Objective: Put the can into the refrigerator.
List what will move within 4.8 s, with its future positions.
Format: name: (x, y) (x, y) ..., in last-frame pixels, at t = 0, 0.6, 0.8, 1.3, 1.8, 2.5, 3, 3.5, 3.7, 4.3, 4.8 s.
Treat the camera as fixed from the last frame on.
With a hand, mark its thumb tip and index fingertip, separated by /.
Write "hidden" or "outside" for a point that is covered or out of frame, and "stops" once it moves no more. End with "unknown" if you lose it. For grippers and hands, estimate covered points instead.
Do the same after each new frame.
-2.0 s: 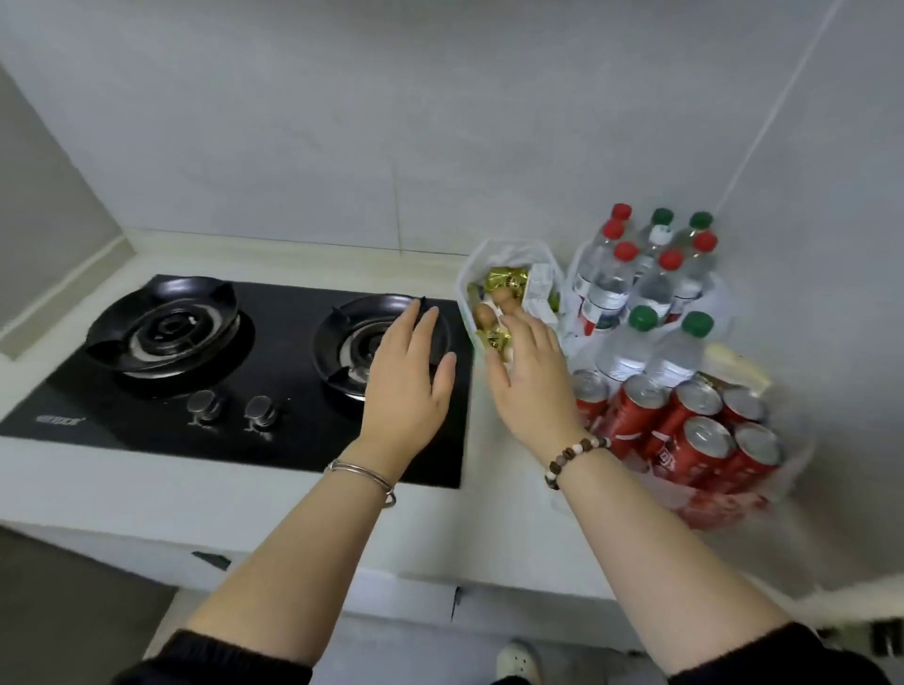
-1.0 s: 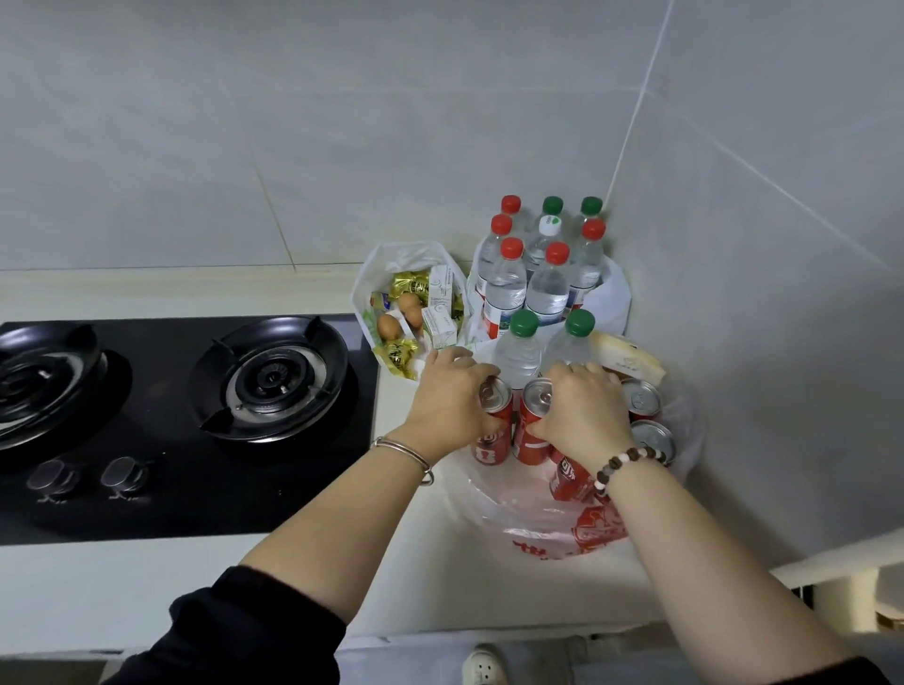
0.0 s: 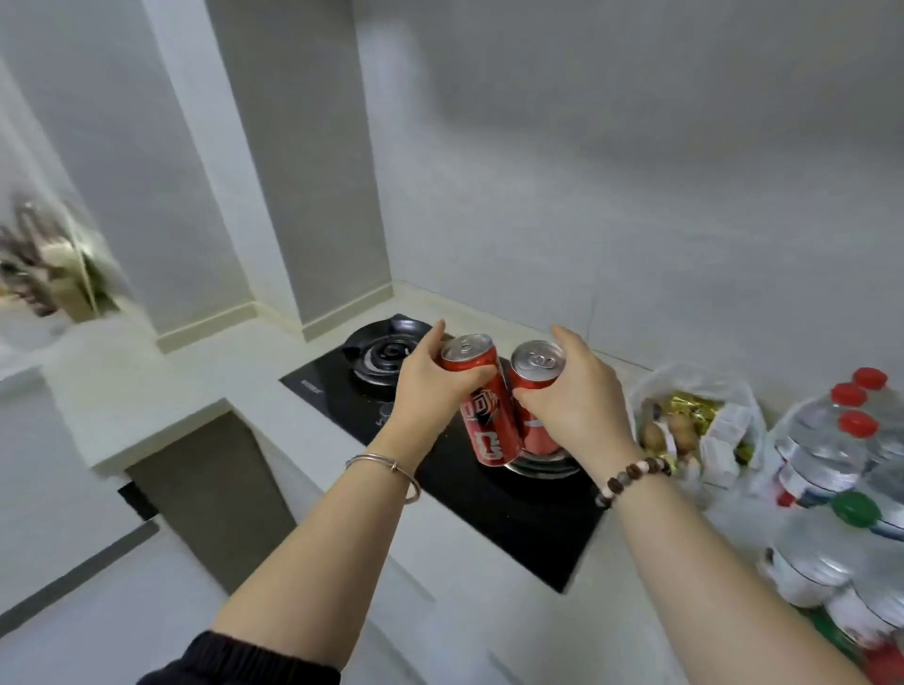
red cola can: (482, 401) outside outside hidden hidden hidden hidden hidden hidden hidden hidden
red cola can: (538, 398) (21, 681) outside hidden hidden hidden hidden hidden hidden hidden hidden
left hand: (494, 369)/(446, 317) outside outside unknown
right hand: (514, 379)/(551, 320) (2, 675)/(29, 585) outside unknown

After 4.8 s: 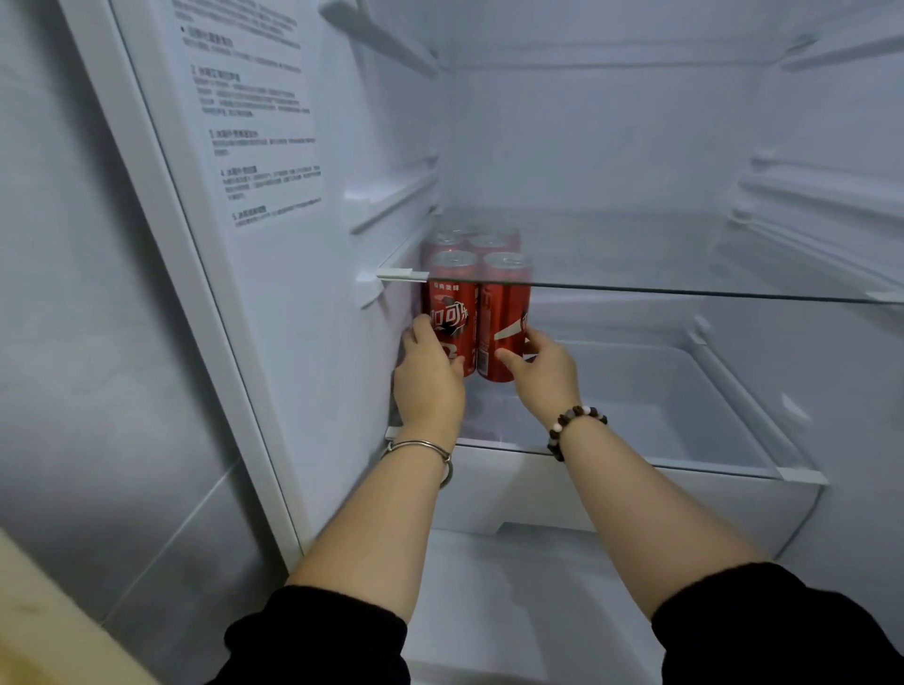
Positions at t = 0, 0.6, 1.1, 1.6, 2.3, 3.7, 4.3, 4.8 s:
red cola can: (503, 316) (486, 309) (485, 312) (485, 312) (485, 312) hidden hidden hidden
left hand: (457, 353)/(428, 318) (446, 345)/(440, 328) (500, 365)/(499, 350) (737, 475)/(731, 385) unknown
right hand: (497, 345)/(507, 323) (489, 355)/(496, 350) (559, 354)/(575, 345) (838, 469)/outside unknown

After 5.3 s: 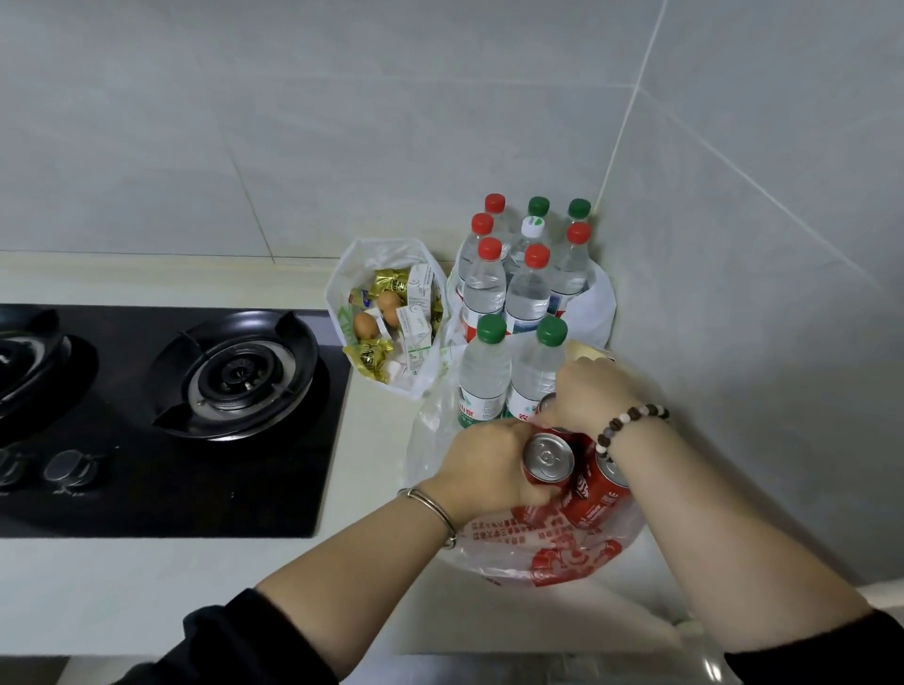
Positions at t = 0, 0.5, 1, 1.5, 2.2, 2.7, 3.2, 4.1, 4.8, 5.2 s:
red cola can: (545, 472) (472, 459) (469, 460) (437, 395) outside hidden hidden hidden hidden hidden
red cola can: (549, 414) (537, 449) (512, 455) (494, 407) outside hidden hidden hidden hidden hidden
left hand: (558, 482)/(531, 454) (481, 459)/(465, 427) (482, 469)/(467, 417) (456, 388)/(429, 336) outside unknown
right hand: (530, 409)/(559, 389) (534, 432)/(557, 410) (522, 459)/(509, 416) (491, 395)/(473, 351) outside unknown

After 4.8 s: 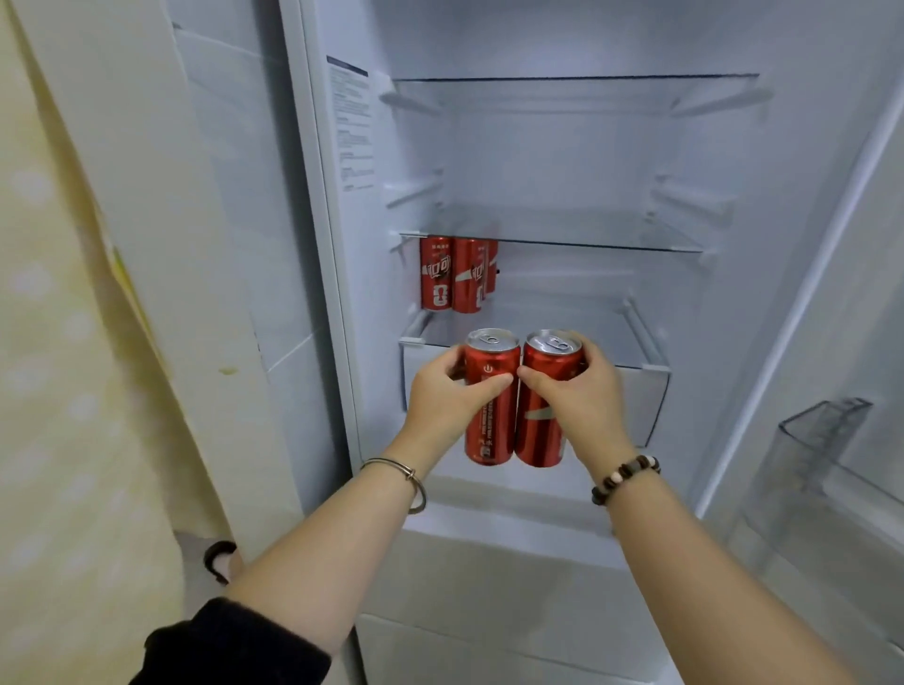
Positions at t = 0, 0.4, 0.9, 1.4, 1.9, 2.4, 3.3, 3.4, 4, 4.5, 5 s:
red cola can: (490, 397) (451, 322) (430, 289) (433, 281) (434, 280) (431, 278) (429, 274) (430, 273) (432, 277) (432, 277) hidden
red cola can: (547, 400) (513, 323) (489, 296) (477, 287) (472, 287) (465, 285) (466, 280) (467, 282) (467, 282) (467, 282) hidden
left hand: (507, 375)/(498, 350) (468, 313)/(449, 287) (448, 274)/(435, 262) (452, 272)/(437, 254) (443, 302)/(416, 267) (424, 305)/(420, 272) (433, 308)/(422, 279) (437, 310)/(424, 285) (561, 329)/(557, 291) (700, 305)/(702, 233) unknown
right hand: (519, 369)/(551, 331) (495, 302)/(522, 277) (476, 274)/(501, 256) (469, 289)/(477, 279) (467, 309)/(485, 293) (463, 306)/(479, 292) (462, 305)/(480, 291) (470, 307)/(492, 294) (606, 317)/(632, 292) (788, 280)/(857, 219) unknown

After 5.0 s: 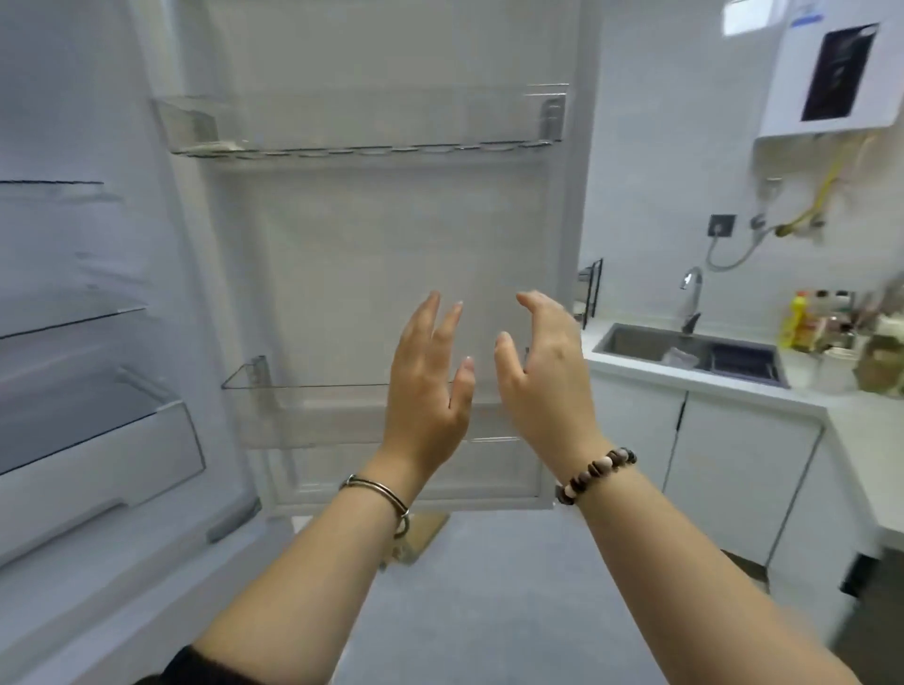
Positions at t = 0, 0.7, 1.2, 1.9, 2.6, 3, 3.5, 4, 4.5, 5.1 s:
left hand: (468, 355)/(460, 301) outside unknown
right hand: (504, 333)/(518, 293) outside unknown

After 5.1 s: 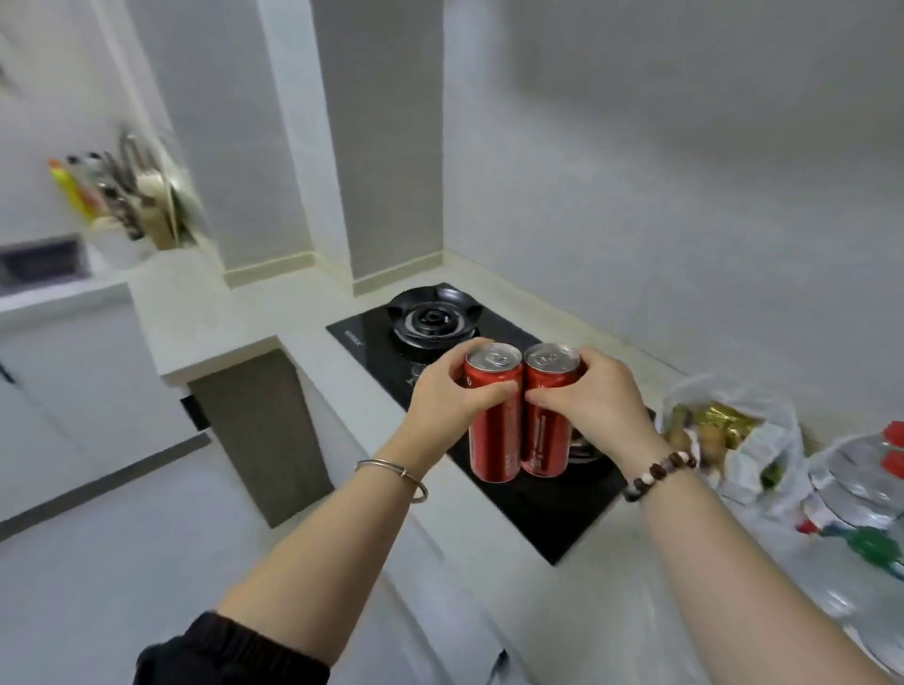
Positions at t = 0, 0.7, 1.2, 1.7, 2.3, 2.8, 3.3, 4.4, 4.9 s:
red cola can: (494, 412) outside hidden hidden hidden hidden hidden hidden hidden
red cola can: (548, 411) outside hidden hidden hidden hidden hidden hidden hidden
left hand: (517, 389)/(506, 348) outside unknown
right hand: (523, 395)/(541, 359) outside unknown

